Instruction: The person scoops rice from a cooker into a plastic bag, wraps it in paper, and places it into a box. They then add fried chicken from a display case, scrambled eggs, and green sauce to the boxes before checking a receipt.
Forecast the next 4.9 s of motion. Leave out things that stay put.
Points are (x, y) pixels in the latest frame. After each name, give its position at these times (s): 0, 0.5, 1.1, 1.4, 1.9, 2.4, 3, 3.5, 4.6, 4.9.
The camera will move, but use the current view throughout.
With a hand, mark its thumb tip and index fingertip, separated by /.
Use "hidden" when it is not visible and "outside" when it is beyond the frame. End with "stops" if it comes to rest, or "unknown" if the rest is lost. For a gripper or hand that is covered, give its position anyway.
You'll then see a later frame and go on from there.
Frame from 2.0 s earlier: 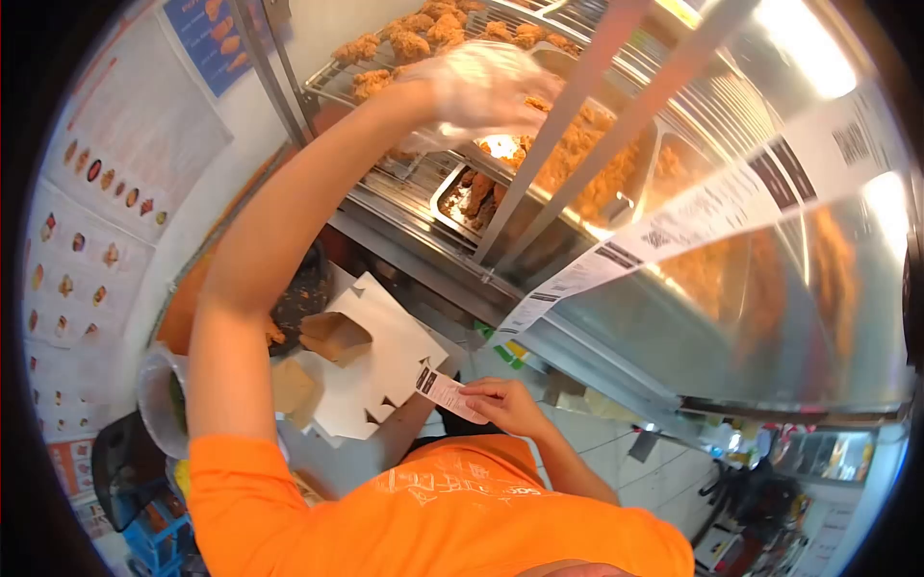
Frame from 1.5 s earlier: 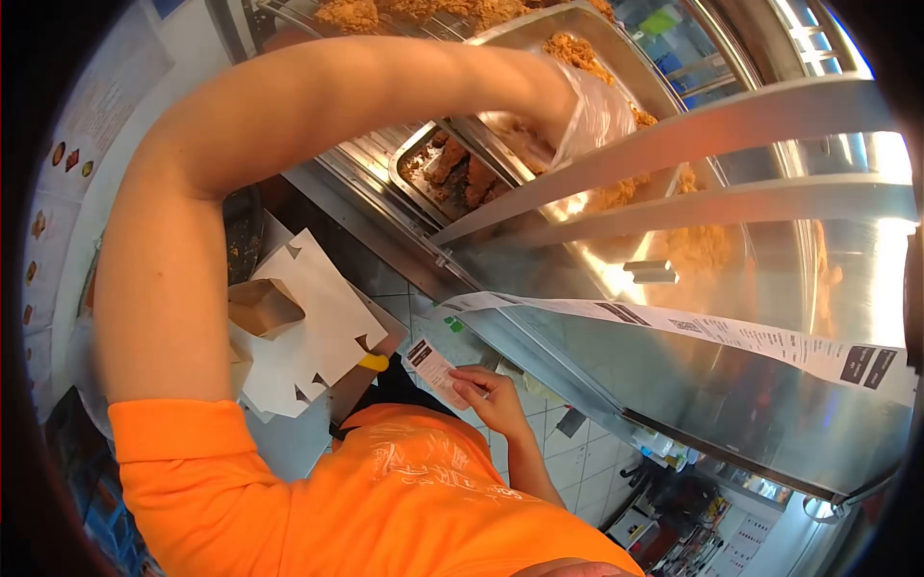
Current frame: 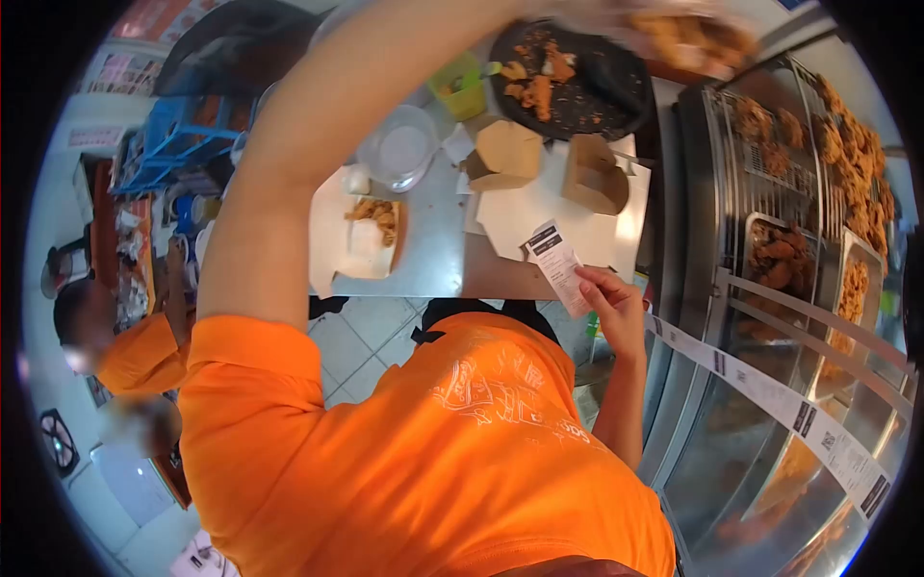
short order receipt: (559, 268) (452, 265) (447, 257) (459, 255) (474, 254) (483, 219) (452, 216) (494, 226) (397, 212) (416, 233)
handful of fried chicken bits: (690, 40) (392, 137) (386, 161) (401, 157) (413, 151) (246, 238) (299, 275) (299, 275) (312, 271) (314, 269)
left hand: (741, 43)/(716, 56) (403, 144)/(403, 122) (385, 139)/(390, 108) (402, 174)/(413, 122) (414, 143)/(419, 134) (262, 240)/(253, 223) (267, 263)/(270, 259) (414, 153)/(407, 140) (293, 264)/(290, 256) (307, 232)/(307, 226)
right hand: (584, 285)/(578, 273) (470, 280)/(470, 269) (457, 283)/(463, 261) (474, 284)/(478, 262) (491, 274)/(494, 255) (499, 230)/(501, 213) (469, 221)/(471, 208) (513, 241)/(515, 223) (410, 221)/(417, 204) (428, 242)/(437, 227)

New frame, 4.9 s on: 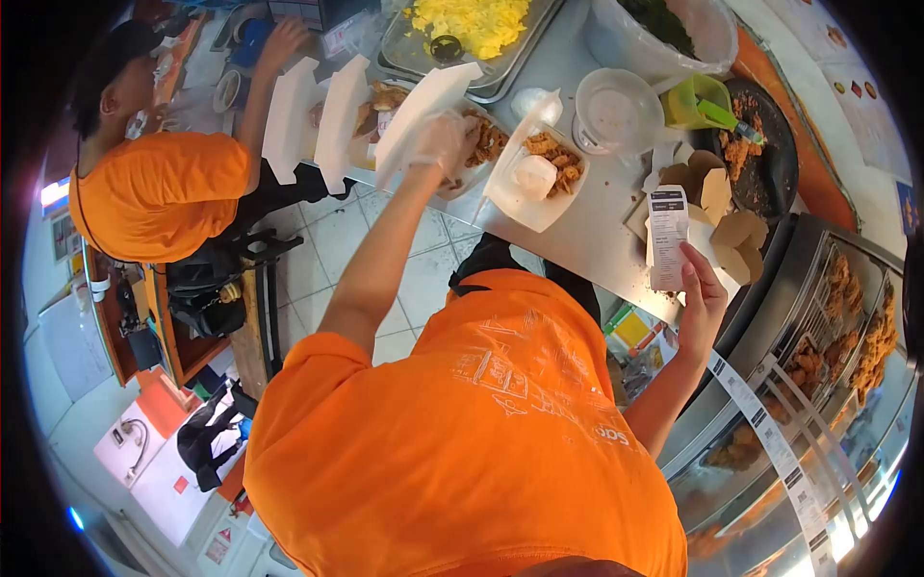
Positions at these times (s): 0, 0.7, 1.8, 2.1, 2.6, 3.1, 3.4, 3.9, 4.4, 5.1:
short order receipt: (667, 239) (731, 322) (738, 377) (728, 359) (693, 185) (369, 35) (301, 63) (226, 116) (180, 90) (175, 83)
small bunch of fried chicken bits: hidden hidden (849, 416) (870, 386) (431, 169) hidden hidden hidden hidden hidden
left hand: (471, 134)/(468, 125) (785, 132)/(784, 105) (845, 420)/(848, 420) (871, 385)/(879, 373) (426, 160)/(427, 155) (413, 134)/(415, 132) (281, 67)/(357, 59) (179, 76)/(266, 12) (162, 49)/(221, 17) (163, 38)/(215, 10)
right hand: (688, 264)/(685, 247) (731, 343)/(731, 329) (732, 397)/(735, 384) (726, 382)/(729, 369) (710, 280)/(713, 201) (390, 88)/(440, 17) (311, 138)/(366, 41) (205, 187)/(268, 89) (157, 147)/(205, 82) (152, 145)/(202, 74)

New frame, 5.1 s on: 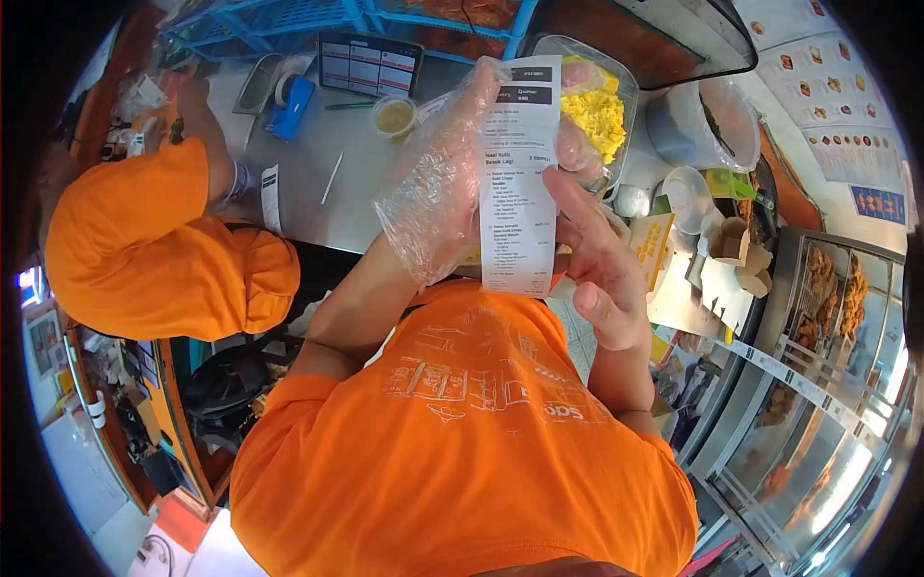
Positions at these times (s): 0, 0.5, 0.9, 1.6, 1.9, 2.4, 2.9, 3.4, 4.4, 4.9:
short order receipt: (520, 176) (628, 219) (702, 236) (726, 238) (701, 218) (658, 179) (655, 165) (636, 154) (524, 143) (519, 140)
left hand: (482, 63)/(570, 84) (597, 93)/(662, 118) (705, 135)/(732, 152) (741, 163)/(752, 173) (711, 156)/(723, 171) (659, 110)/(693, 130) (654, 97)/(690, 121) (633, 94)/(665, 112) (550, 144)/(551, 148) (549, 136)/(553, 140)
right hand: (585, 295)/(551, 180) (685, 325)/(634, 226) (732, 334)/(687, 248) (751, 322)/(717, 249) (736, 309)/(700, 234) (709, 288)/(666, 208) (707, 276)/(662, 199) (701, 250)/(670, 194) (584, 170)/(591, 160) (572, 148)/(572, 153)

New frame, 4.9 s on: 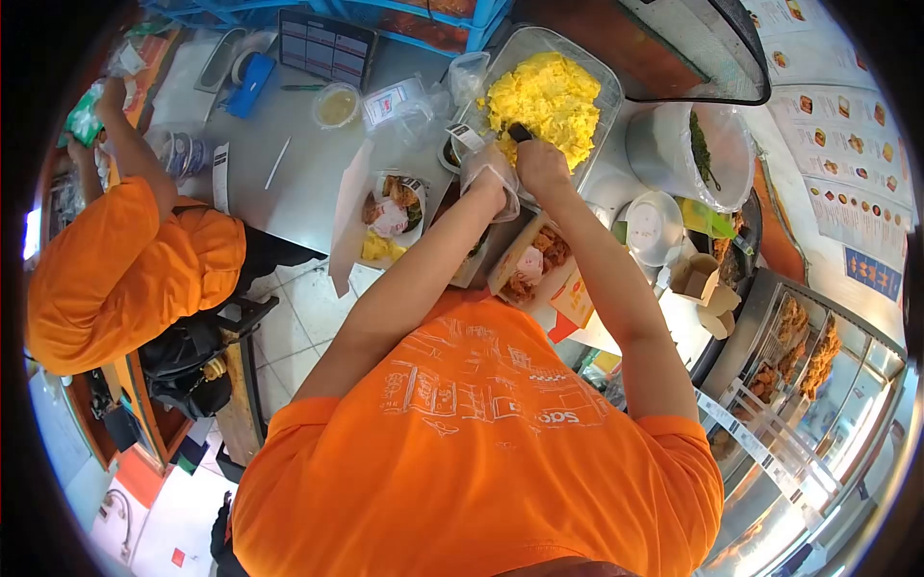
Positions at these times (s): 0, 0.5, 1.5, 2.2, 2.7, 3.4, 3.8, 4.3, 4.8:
short order receipt: (468, 141) (477, 130) (637, 204) (593, 292) (572, 288) (225, 204) (280, 193) (389, 182) (623, 265)
black serving scoop: (518, 134) (557, 135) (661, 233) (588, 311) (646, 278) hidden hidden (543, 149) (543, 149)
portion of scrambled egg: hidden (540, 141) (662, 234) (576, 309) stops
left hand: (502, 141)/(506, 146) (495, 147)/(498, 148) (651, 222)/(646, 236) (601, 308)/(595, 317) (599, 299)/(608, 269) (223, 208)/(257, 186) (225, 215)/(250, 199) (413, 178)/(421, 161) (651, 281)/(626, 252)
right hand: (527, 157)/(527, 161) (565, 150)/(568, 157) (668, 262)/(657, 260) (575, 333)/(595, 329) (644, 313)/(633, 306) (274, 3)/outside outside (656, 264)/(655, 275) (642, 271)/(637, 267)

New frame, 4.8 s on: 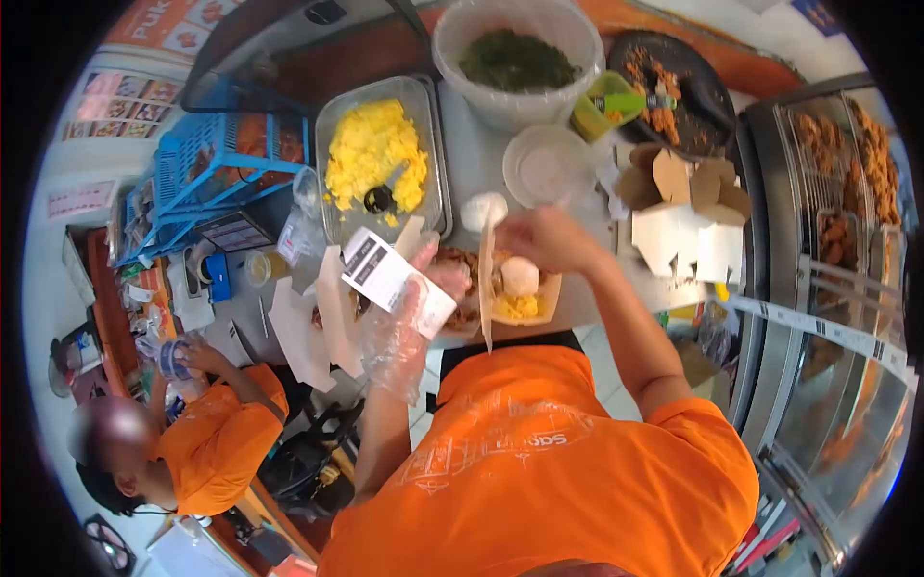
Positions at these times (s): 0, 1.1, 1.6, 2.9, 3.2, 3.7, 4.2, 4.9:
short order receipt: (397, 281) (376, 229) (453, 288) (504, 285) (512, 295) (457, 265) (444, 273) (444, 273)
green sauce spoon: hidden (534, 69) (541, 116) (551, 282) (553, 280) (544, 65) hidden hidden
takeaway meal box with rice ball: (521, 281) (521, 281) (521, 281) (521, 281) (521, 281) (521, 281) (526, 272) (429, 297)
left hand: (415, 281)/(432, 252) (379, 210)/(401, 191) (486, 289)/(486, 263) (532, 296)/(530, 290) (529, 315)/(536, 303) (461, 291)/(453, 291) (286, 348)/(269, 346) (251, 332)/(233, 320)
right hand: (504, 243)/(508, 239) (515, 51)/(517, 58) (588, 126)/(586, 137) (563, 266)/(568, 269) (570, 260)/(572, 259) (556, 63)/(551, 69) (566, 243)/(574, 241) (518, 284)/(522, 280)

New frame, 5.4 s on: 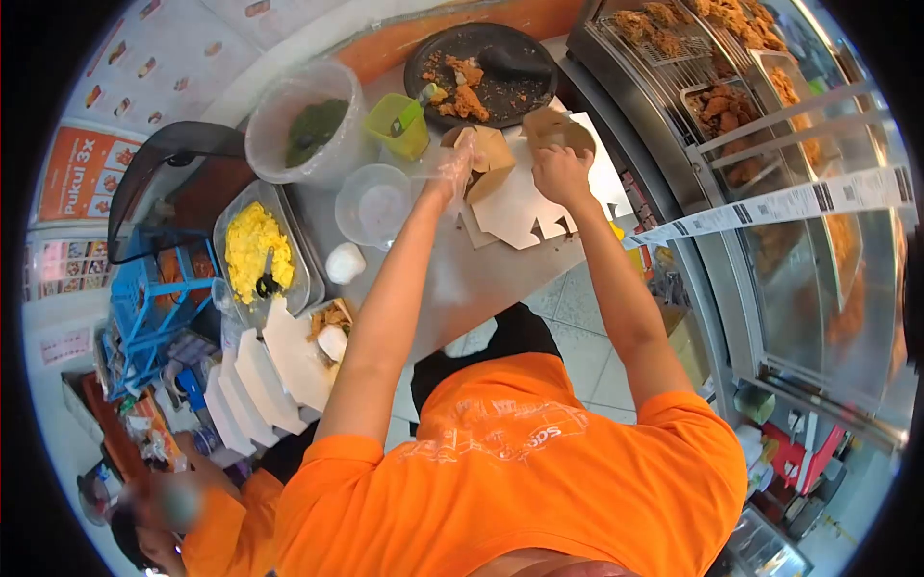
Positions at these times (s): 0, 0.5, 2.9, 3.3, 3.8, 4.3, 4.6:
long strip of receipts: (772, 209) (772, 209) (772, 209) (772, 209) (772, 209) (837, 168) (822, 172)
small brown carton: (481, 156) (379, 315) (479, 403) (479, 403) hidden hidden hidden
small brown carton: (559, 137) (455, 276) (510, 356) (510, 356) hidden hidden hidden
left hand: (468, 137)/(479, 158) (424, 299)/(410, 328) (791, 360)/(786, 337) (797, 290)/(791, 274) (803, 151)/(800, 141) unknown
right hand: (540, 166)/(540, 160) (450, 331)/(440, 309) unknown

